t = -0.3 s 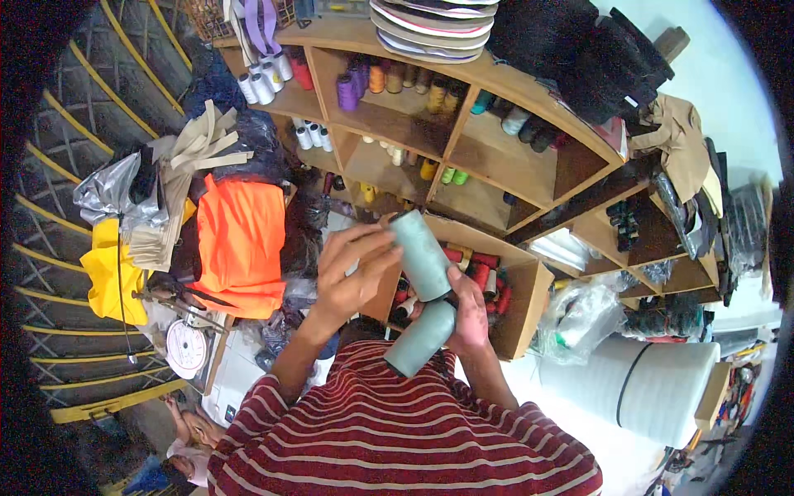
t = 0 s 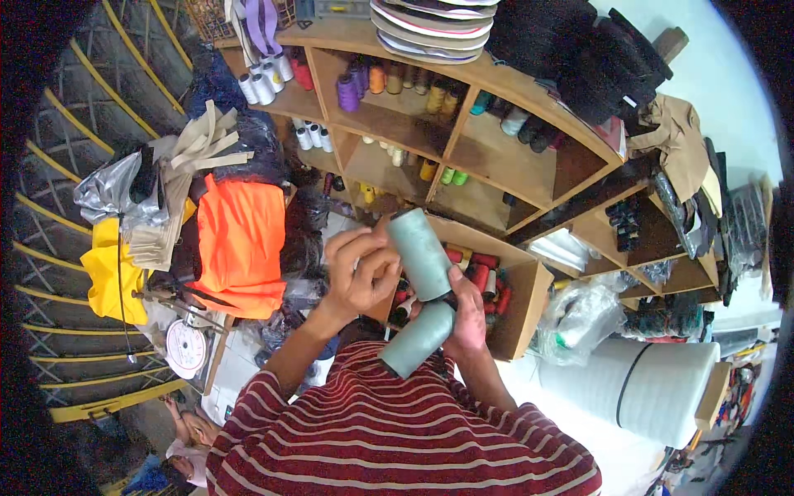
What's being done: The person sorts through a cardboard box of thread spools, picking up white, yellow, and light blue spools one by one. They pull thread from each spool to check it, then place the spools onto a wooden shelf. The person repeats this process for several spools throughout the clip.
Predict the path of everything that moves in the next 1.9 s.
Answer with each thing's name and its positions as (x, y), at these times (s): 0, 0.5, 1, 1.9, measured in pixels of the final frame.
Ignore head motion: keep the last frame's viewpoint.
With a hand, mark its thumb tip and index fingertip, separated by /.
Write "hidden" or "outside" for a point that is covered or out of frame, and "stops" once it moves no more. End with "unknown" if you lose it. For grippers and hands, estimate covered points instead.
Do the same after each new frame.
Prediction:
light blue thread spool: (419, 254) (423, 257) (405, 270) (433, 251)
light blue thread spool: (418, 340) (427, 343) (422, 346) (435, 328)
left hand: (393, 259)/(387, 256) (396, 259)/(383, 210) (348, 201)/(365, 216) (343, 273)/(348, 284)
right hand: (454, 270)/(432, 270) (456, 273)/(436, 269) (440, 281)/(425, 275) (460, 267)/(445, 260)

